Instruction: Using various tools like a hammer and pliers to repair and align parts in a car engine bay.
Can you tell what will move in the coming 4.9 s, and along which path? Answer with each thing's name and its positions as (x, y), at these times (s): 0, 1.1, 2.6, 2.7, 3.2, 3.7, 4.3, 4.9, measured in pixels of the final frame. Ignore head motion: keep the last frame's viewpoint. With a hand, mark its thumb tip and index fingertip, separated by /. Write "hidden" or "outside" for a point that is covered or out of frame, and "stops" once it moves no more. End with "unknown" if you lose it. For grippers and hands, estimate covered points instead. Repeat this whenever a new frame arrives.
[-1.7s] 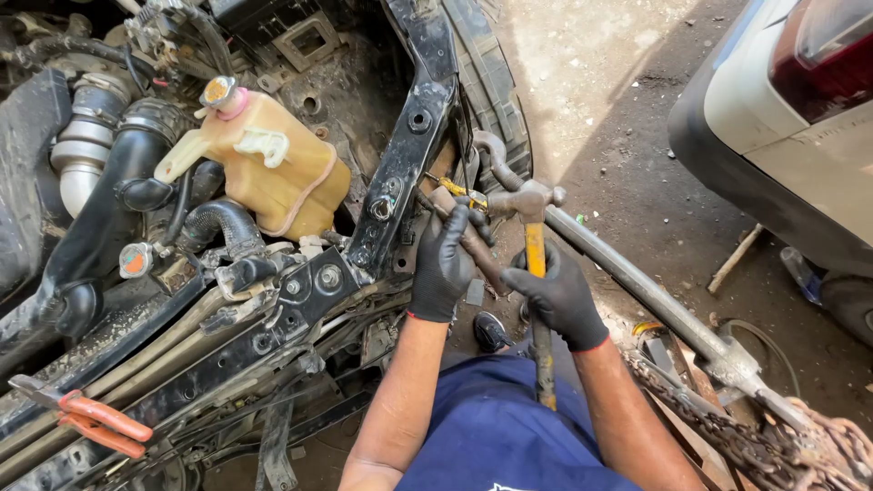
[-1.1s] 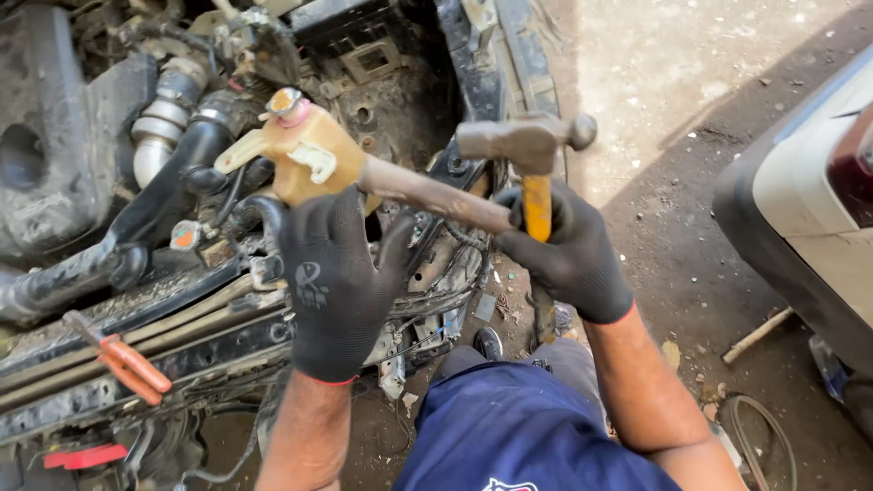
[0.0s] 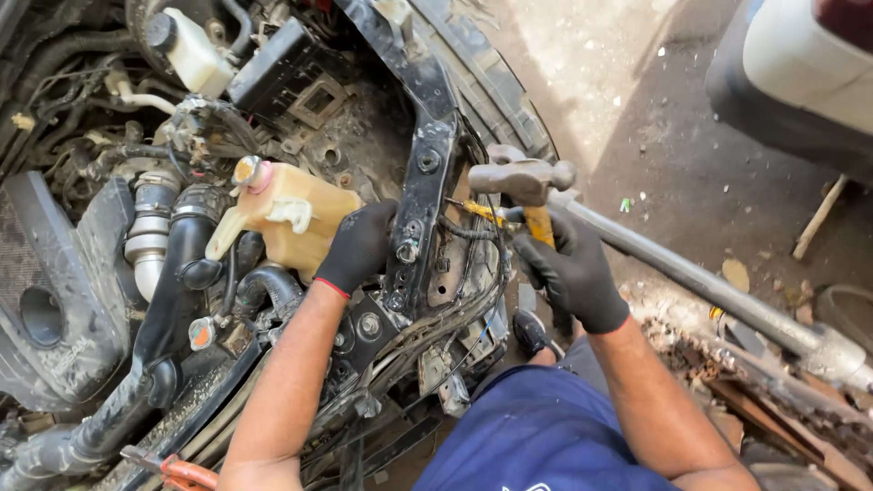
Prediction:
ball-peen hammer with yellow handle: (542, 235) (494, 276) (501, 273) (485, 262) (489, 267) (499, 270) (474, 274) (467, 268)
short thick steel rod: hidden (353, 194) (351, 190) (351, 191) (358, 185) (360, 190) (369, 190) (371, 188)
left hand: (400, 222)/(403, 210) (401, 201)/(397, 194) (395, 197)/(391, 191) (397, 195)/(392, 191) (395, 184)/(392, 184) (407, 185)/(408, 180) stops
right hand: (518, 239)/(509, 222) (496, 266)/(475, 268) (506, 257)/(487, 267) (474, 257)/(461, 263) (489, 249)/(475, 264) (500, 246)/(478, 255) (474, 242)/(456, 260) (497, 236)/(475, 249)

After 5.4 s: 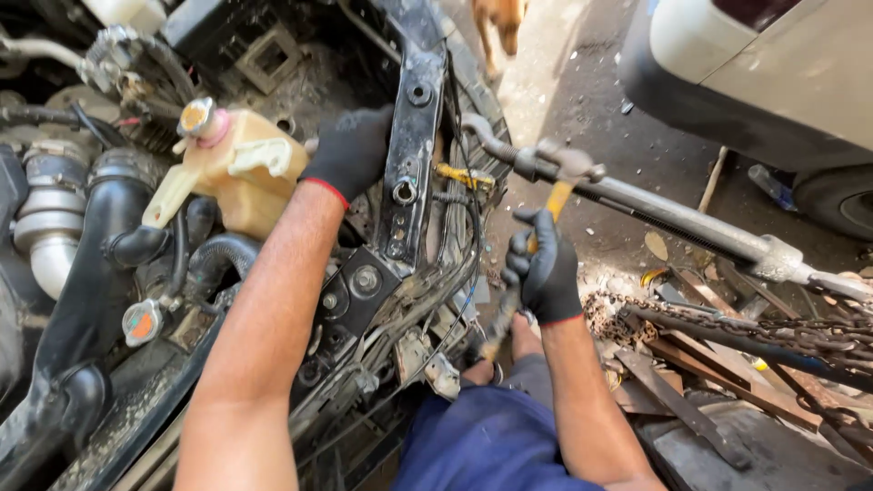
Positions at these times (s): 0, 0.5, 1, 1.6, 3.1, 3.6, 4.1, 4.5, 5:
ball-peen hammer with yellow handle: (539, 232) (482, 215) (490, 215) (477, 215) (483, 245) (513, 227) (493, 208) stops
short thick steel rod: (348, 143) (345, 139) (337, 137) (344, 124) (342, 143) (337, 132) (334, 130) (332, 127) (344, 129)
left hand: (391, 128)/(395, 118) (395, 130)/(384, 123) (387, 129)/(379, 122) (399, 119)/(397, 117) (386, 138)/(389, 139) (382, 139)/(385, 139) (384, 127)/(382, 129) (381, 126)/(377, 123) (397, 131)/(392, 129)
right hand: (552, 205)/(523, 206) (494, 202)/(470, 212) (487, 202)/(465, 219) (473, 206)/(459, 225) (475, 227)/(462, 240) (510, 215)/(493, 224) (513, 184)/(490, 193) (521, 180)/(499, 192) (477, 174)/(467, 192)

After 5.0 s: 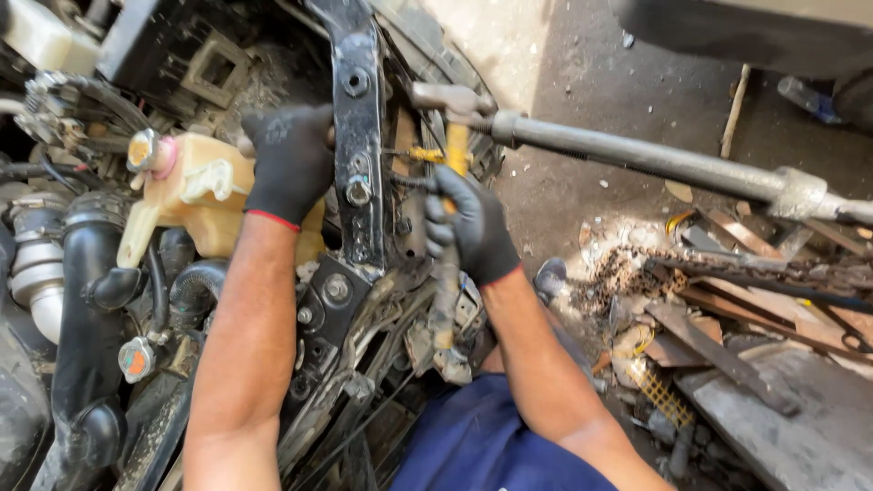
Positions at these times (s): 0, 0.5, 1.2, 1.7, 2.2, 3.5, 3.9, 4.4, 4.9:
ball-peen hammer with yellow handle: (453, 194) (493, 165) (478, 202) (490, 203) (490, 211) (491, 231) (492, 235) (451, 265) (518, 251)
short thick steel rod: (289, 139) (285, 146) (287, 149) (302, 149) (296, 155) (318, 189) (318, 185) (314, 183) (319, 165)
left hand: (346, 130)/(342, 129) (333, 137)/(340, 139) (340, 144)/(340, 143) (346, 144)/(348, 142) (333, 149)/(342, 150) (350, 189)/(354, 186) (350, 185)/(353, 187) (352, 188)/(359, 184) (350, 153)/(362, 149)
right hand: (432, 166)/(426, 186) (482, 138)/(471, 155) (468, 177)/(456, 195) (491, 170)/(477, 187) (499, 172)/(483, 189) (510, 197)/(494, 214) (516, 195)/(498, 212) (442, 244)/(443, 259) (523, 214)/(508, 232)

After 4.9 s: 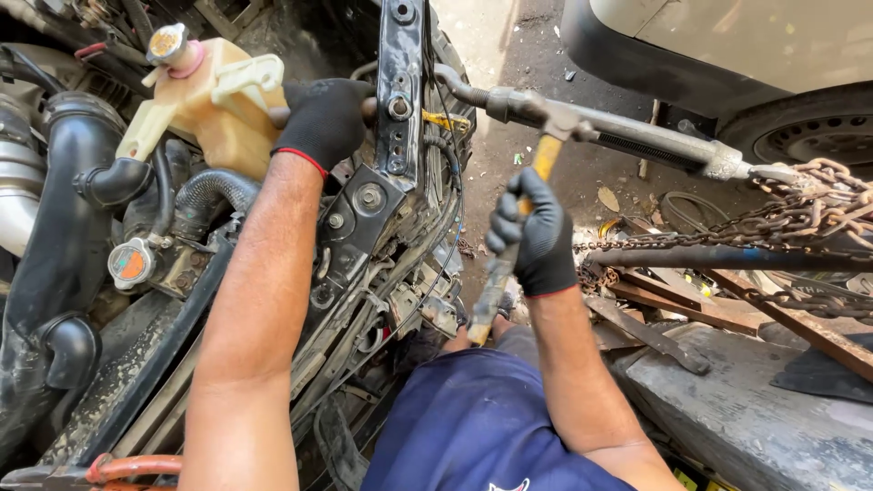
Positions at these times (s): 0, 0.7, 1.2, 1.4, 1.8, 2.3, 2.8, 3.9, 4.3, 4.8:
ball-peen hammer with yellow handle: (527, 202) (470, 232) (491, 221) (462, 202) (469, 217) (485, 241) (489, 220) (537, 203) (507, 192) (477, 192)
short thick steel rod: (325, 113) (318, 103) (320, 109) (321, 105) (323, 107) (310, 111) (311, 100) (318, 97) (320, 98) (313, 89)
left hand: (359, 106)/(370, 105) (362, 102)/(375, 93) (364, 121)/(368, 111) (362, 110)/(370, 107) (363, 107)/(369, 106) (356, 109)/(354, 103) (354, 99)/(357, 98) (371, 90)/(370, 89) (367, 95)/(371, 94) (365, 88)/(370, 86)
right hand: (535, 165)/(519, 183) (456, 210)/(445, 231) (488, 195)/(479, 212) (481, 176)/(474, 199) (481, 180)/(475, 202) (493, 213)/(484, 232) (463, 209)/(463, 231) (551, 168)/(534, 187) (504, 170)/(491, 186) (463, 171)/(462, 198)

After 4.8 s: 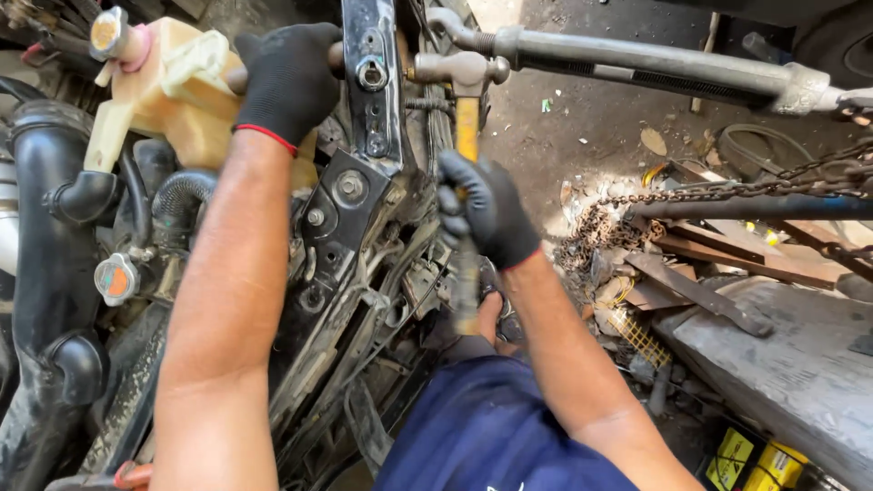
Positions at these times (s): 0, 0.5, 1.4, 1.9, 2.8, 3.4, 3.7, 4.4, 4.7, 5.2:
ball-peen hammer with yellow handle: (467, 177) (483, 198) (601, 233) outside (466, 47) (390, 73) (396, 79) (407, 90) (406, 85) (424, 53)
short thick steel rod: (286, 68) (307, 91) (319, 43) (315, 40) (512, 157) (515, 135) (515, 131) (511, 120) (510, 116) (515, 128)
left hand: (343, 62)/(349, 57) (355, 72)/(360, 66) (345, 33)/(346, 25) (338, 48)/(314, 37) (506, 126)/(507, 131) (498, 110)/(493, 114) (497, 106)/(491, 107) (477, 100)/(495, 95) (478, 96)/(494, 97) (485, 109)/(498, 110)
right hand: (450, 155)/(450, 185) (485, 164)/(469, 188) (576, 231)/(569, 235) (522, 1)/(492, 16) (480, 65)/(472, 79) (423, 47)/(402, 83) (419, 27)/(399, 75) (422, 66)/(386, 85) (404, 28)/(385, 75) (415, 46)/(416, 83)

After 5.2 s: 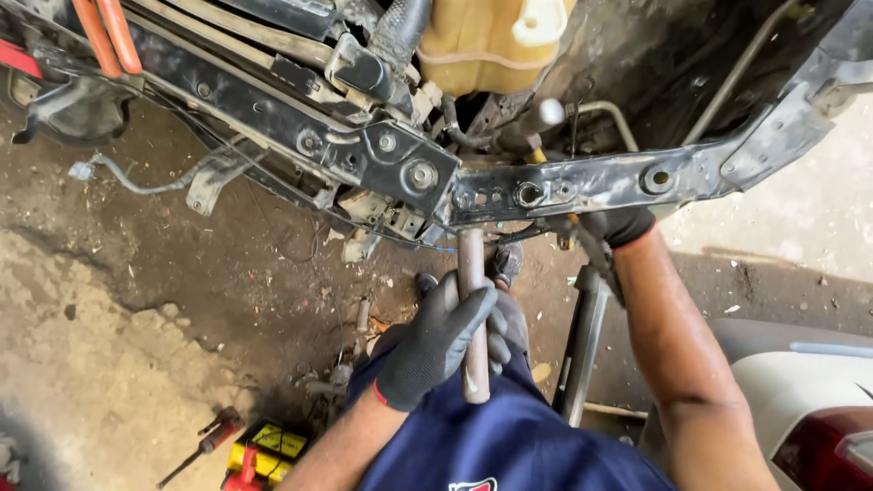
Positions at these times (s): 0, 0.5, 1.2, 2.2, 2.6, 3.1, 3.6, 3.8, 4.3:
ball-peen hammer with yellow handle: (562, 198) (554, 223) (565, 188) (565, 211) (563, 225) (569, 220) (572, 223) (575, 236) (592, 265)
short thick steel rod: (473, 315) (475, 313) (485, 312) (499, 307) (504, 309) (488, 316) (497, 313) (502, 313) (504, 304)
left hand: (488, 289)/(494, 293) (490, 289)/(492, 292) (501, 291)/(503, 294) (518, 288)/(516, 291) (518, 285)/(524, 279) (507, 291)/(509, 305) (511, 289)/(519, 279) (520, 294)/(523, 289) (527, 296)/(528, 285)
right hand: (566, 192)/(536, 187) (546, 197)/(534, 213) (553, 197)/(542, 184) (567, 200)/(546, 202) (541, 205)/(527, 193) (564, 182)/(531, 181) (558, 200)/(534, 193) (547, 209)/(530, 200) (570, 235)/(568, 233)

